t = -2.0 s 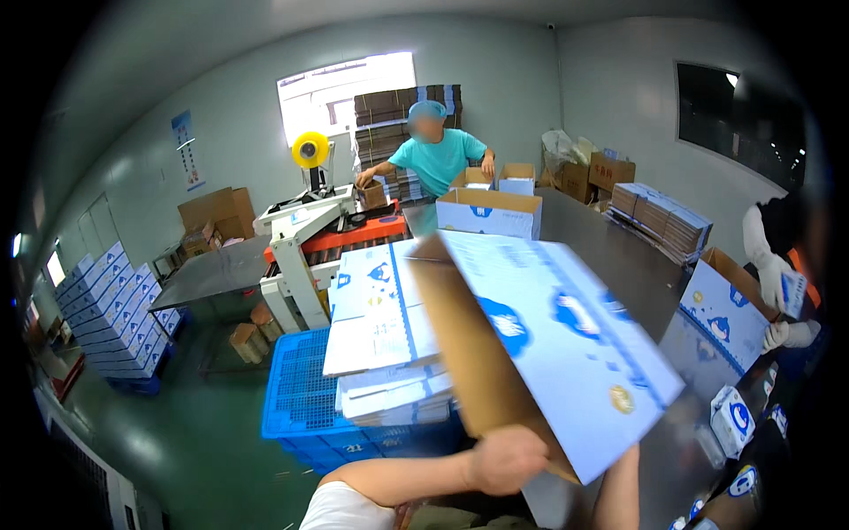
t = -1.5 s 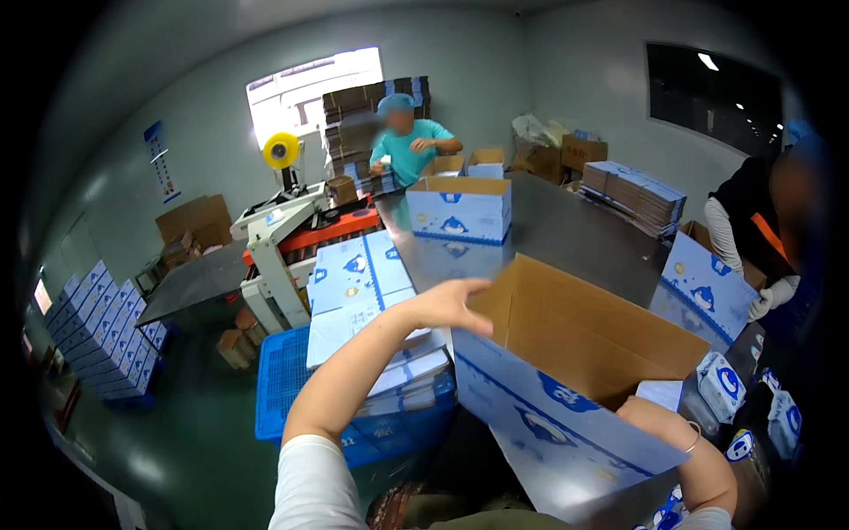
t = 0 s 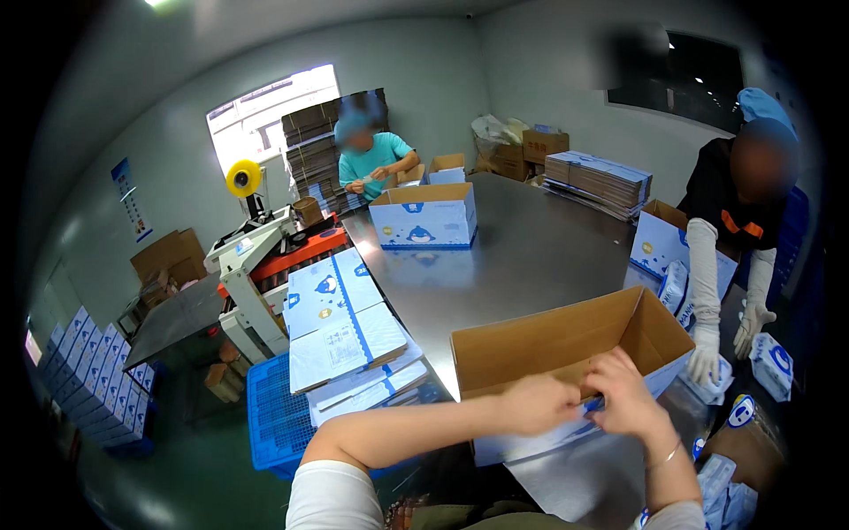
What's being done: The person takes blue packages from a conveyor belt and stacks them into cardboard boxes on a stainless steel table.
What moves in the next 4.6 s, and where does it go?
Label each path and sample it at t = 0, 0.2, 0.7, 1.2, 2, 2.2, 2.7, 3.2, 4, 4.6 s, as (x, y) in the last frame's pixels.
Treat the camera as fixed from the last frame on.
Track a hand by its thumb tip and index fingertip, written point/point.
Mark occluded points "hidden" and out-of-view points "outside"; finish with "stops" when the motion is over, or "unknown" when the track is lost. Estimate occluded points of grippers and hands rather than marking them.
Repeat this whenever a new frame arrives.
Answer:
blue printed cardboard box: (570, 371) (573, 368) (539, 343) (544, 352) (537, 349) (529, 345) (538, 351) (585, 351) (542, 338) (549, 326)
blue wipes pack: hidden hidden hidden hidden (808, 358) (808, 358) (763, 340) (686, 288) (478, 341) (478, 341)
blue wipes pack: hidden hidden hidden hidden hidden hidden hidden hidden (801, 388) (777, 342)
left hand: (568, 406)/(567, 387) (489, 330)/(476, 317) (458, 326)/(454, 319) (474, 330)/(455, 327) (458, 326)/(453, 316) (456, 326)/(453, 317) (457, 323)/(450, 319) (504, 309)/(490, 314) (457, 292)/(451, 289) (572, 428)/(576, 399)
right hand: (594, 401)/(591, 395) (592, 420)/(586, 416) (569, 429)/(576, 390) (592, 429)/(618, 389) (586, 426)/(598, 401) (592, 429)/(603, 399) (767, 381)/(779, 343) (705, 329)/(703, 309) (577, 438)/(593, 407) (755, 391)/(769, 344)

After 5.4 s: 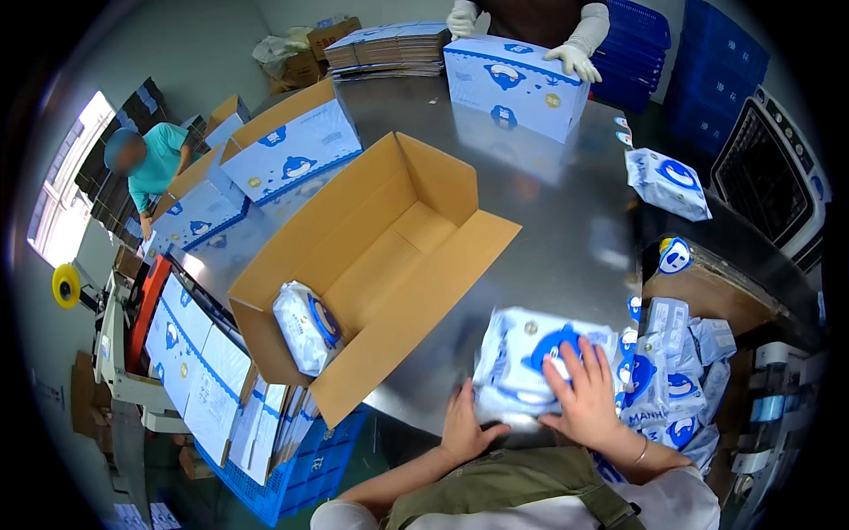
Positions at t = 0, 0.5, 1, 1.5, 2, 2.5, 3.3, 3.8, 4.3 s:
blue wipes pack: (520, 397) (523, 404) (544, 409) (553, 410) (524, 395) (492, 390) (470, 406) (444, 428) (296, 378)
blue wipes pack: (547, 352) (519, 353) (535, 358) (531, 360) (518, 352) (503, 351) (490, 358) (475, 384) (396, 327)
blue wipes pack: (667, 183) (667, 183) (667, 183) (667, 183) (667, 183) (667, 183) (550, 325) (500, 349) (556, 195)
blue wipes pack: hidden (824, 301) (824, 301) (824, 301) (755, 222) (658, 161) (554, 270) (528, 331) (699, 193)
left hand: (509, 418)/(476, 377) (524, 388)/(496, 327) (538, 377)/(524, 330) (539, 372)/(517, 345) (539, 376)/(518, 349) (544, 379)/(522, 350) (539, 391)/(524, 353) (455, 417)/(451, 404) (366, 377)/(284, 289)
right hand: (553, 408)/(546, 353) (510, 358)/(496, 311) (525, 329)/(535, 303) (522, 327)/(529, 301) (717, 227)/(722, 201) (665, 195)/(661, 155) (567, 325)/(563, 257) (537, 308)/(521, 281) (653, 192)/(628, 151)

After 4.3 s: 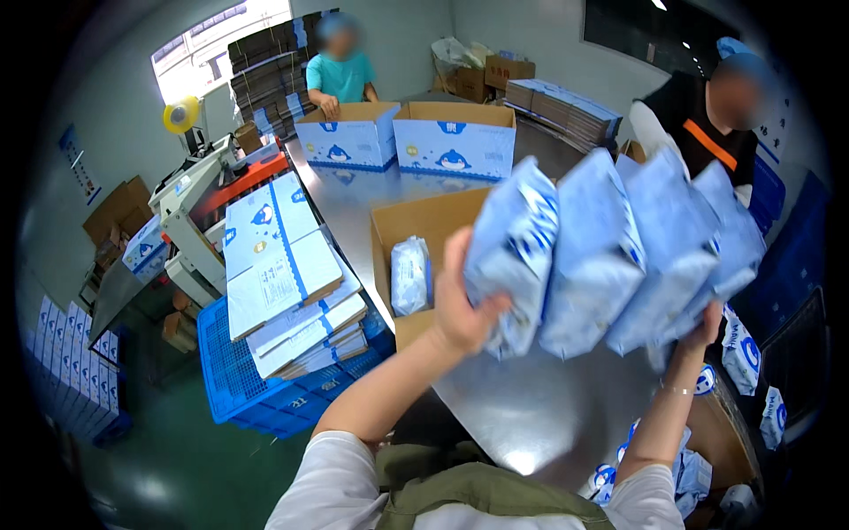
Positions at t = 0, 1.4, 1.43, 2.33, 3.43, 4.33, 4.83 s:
blue printed cardboard box: (431, 258) (435, 246) (429, 237) (444, 94) stops
blue printed cardboard box: (276, 254) (274, 250) (273, 250) (431, 258) (493, 303) (530, 295) (541, 326)
blue wipes pack: (511, 258) (431, 234) (431, 234) hidden hidden hidden hidden
blue wipes pack: (593, 254) (454, 249) (454, 249) hidden hidden hidden hidden
blue wipes pack: (663, 252) (480, 267) (480, 267) hidden hidden hidden hidden
blue wipes pack: (723, 245) (505, 288) (505, 288) hidden hidden hidden hidden
left hand: (512, 302)/(473, 225) (257, 303)/(227, 307) (257, 303)/(231, 306) (461, 395)/(464, 387) (378, 242)/(415, 167) (455, 363)/(448, 344) (501, 369)/(502, 348)
right hand: (708, 310)/(704, 276) (474, 365)/(535, 335) (464, 347)/(523, 318) (581, 308)/(579, 298) (542, 359)/(554, 354) (587, 401)/(610, 344) (542, 374)/(531, 354)

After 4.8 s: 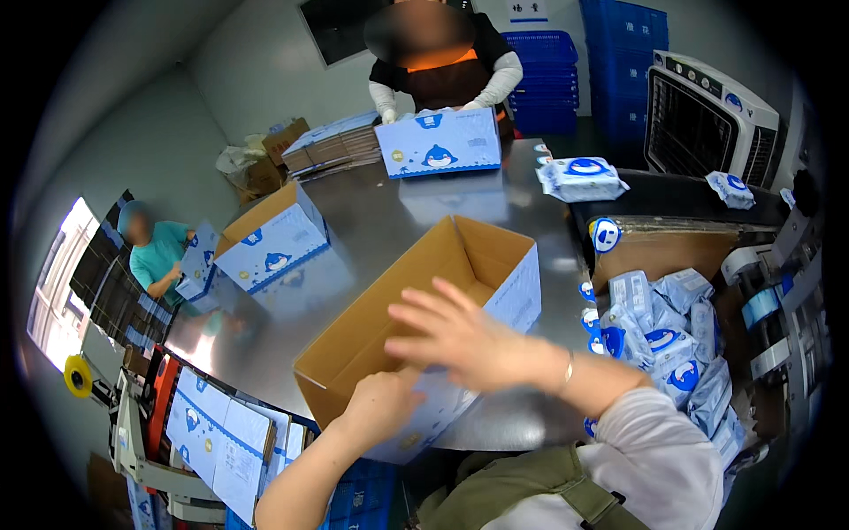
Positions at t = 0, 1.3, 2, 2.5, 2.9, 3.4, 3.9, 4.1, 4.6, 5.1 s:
blue printed cardboard box: (424, 331) (373, 309) (378, 312) (349, 314) stops
blue wipes pack: (581, 179) (490, 328) (342, 380) (311, 376) stops
blue wipes pack: (730, 189) (730, 189) (730, 189) (730, 189) (730, 189) (494, 341) (488, 332) (456, 390) (494, 333) (466, 319)
blue wipes pack: hidden (697, 192) (697, 192) (697, 192) (517, 178) (494, 301) (495, 294) (458, 348) (466, 361) (462, 364)
blue wipes pack: hidden hidden hidden hidden hidden hidden (705, 202) (705, 202) (705, 202) (579, 168)
left hand: (420, 390)/(407, 375) (302, 346)/(294, 349) (304, 346)/(298, 351) (409, 359)/(403, 342) (458, 407)/(431, 391) (459, 397)/(432, 383) (476, 406)/(444, 368) (462, 410)/(442, 363) (488, 437)/(477, 366) (499, 372)/(478, 349)
right hand: (450, 368)/(426, 363) (521, 344)/(507, 305) (386, 383)/(376, 368) (537, 318)/(528, 284) (550, 196)/(535, 166) (555, 345)/(518, 304) (504, 315)/(503, 272) (469, 370)/(464, 324) (541, 281)/(528, 238) (602, 193)/(586, 157)

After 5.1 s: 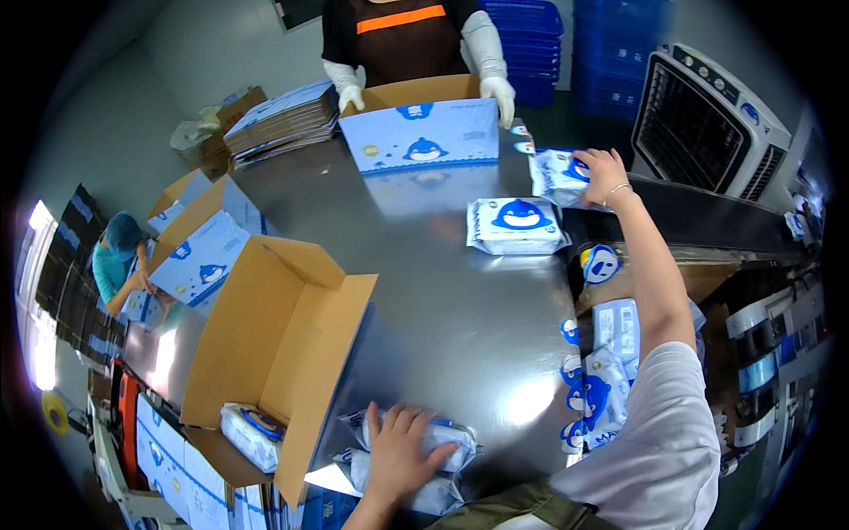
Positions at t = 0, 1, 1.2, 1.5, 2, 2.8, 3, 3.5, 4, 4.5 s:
blue printed cardboard box: (276, 364) (276, 364) (276, 364) (276, 364) (276, 364) (347, 377) (269, 354) (126, 335) stops
blue printed cardboard box: (179, 470) (179, 470) (179, 470) (179, 470) (179, 470) (179, 470) (182, 475) (189, 470) (162, 455) (310, 411)
blue wipes pack: (402, 482) (403, 489) (398, 492) (380, 489) (252, 397) (279, 406) (279, 406) hidden hidden hidden
blue wipes pack: (411, 439) (430, 445) (422, 450) (424, 442) (264, 358) (319, 405) (319, 405) hidden hidden hidden
blue wipes pack: (516, 225) (465, 344) (431, 402) (462, 380) (289, 310) (390, 366) (390, 366) hidden hidden hidden
blue wipes pack: (568, 178) (460, 317) (433, 380) (480, 358) (293, 289) (436, 362) (436, 362) hidden hidden hidden
left hand: (456, 445)/(430, 415) (394, 498)/(371, 485) (406, 490)/(402, 477) (400, 500)/(360, 473) (290, 410)/(265, 411) (256, 452)/(228, 424) (220, 507)/(198, 519) (219, 517)/outside (242, 528)/outside (221, 493)/(179, 474)
right hand: (589, 204)/(573, 157) (472, 335)/(452, 298) (447, 379)/(429, 351) (514, 326)/(483, 302) (318, 272)/(316, 247) (449, 444)/(463, 388) (324, 419)/(332, 357) (368, 453)/(353, 445) (342, 383)/(327, 359) (383, 427)/(411, 410)

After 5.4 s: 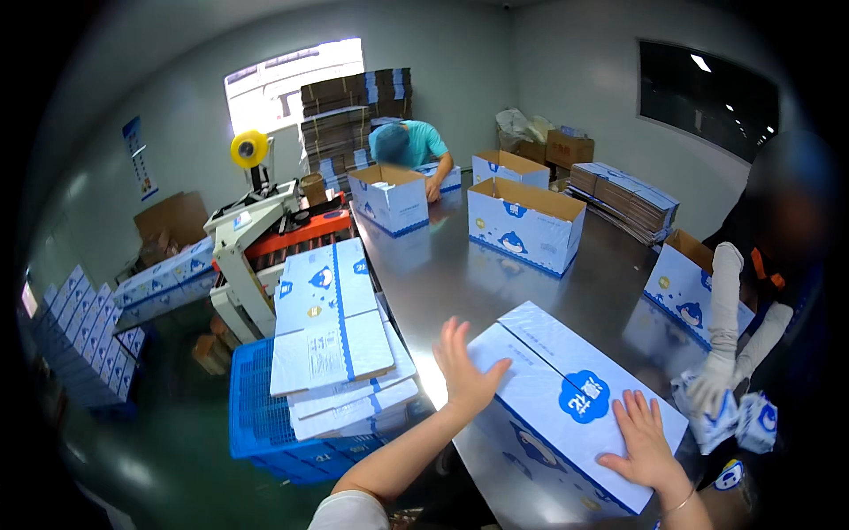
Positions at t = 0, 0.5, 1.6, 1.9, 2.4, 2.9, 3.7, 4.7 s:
blue printed cardboard box: (570, 404) (664, 394) (531, 381) (530, 375) (518, 371) (519, 377) (548, 379) (620, 397)
blue wipes pack: hidden hidden hidden hidden hidden (729, 409) (624, 402) (588, 420)
left hand: (501, 361)/(466, 334) (578, 449)/(577, 413) (466, 367)/(456, 351) (460, 361)/(453, 340) (442, 347)/(437, 335) (442, 343)/(432, 335) (496, 324)/(482, 326) unknown
right hand: (597, 465)/(619, 407) (669, 469)/(671, 448) (527, 455)/(567, 418) (556, 468)/(585, 430) (559, 472)/(580, 446) (716, 414)/(726, 385) (665, 385)/(642, 373) (570, 505)/(600, 483)

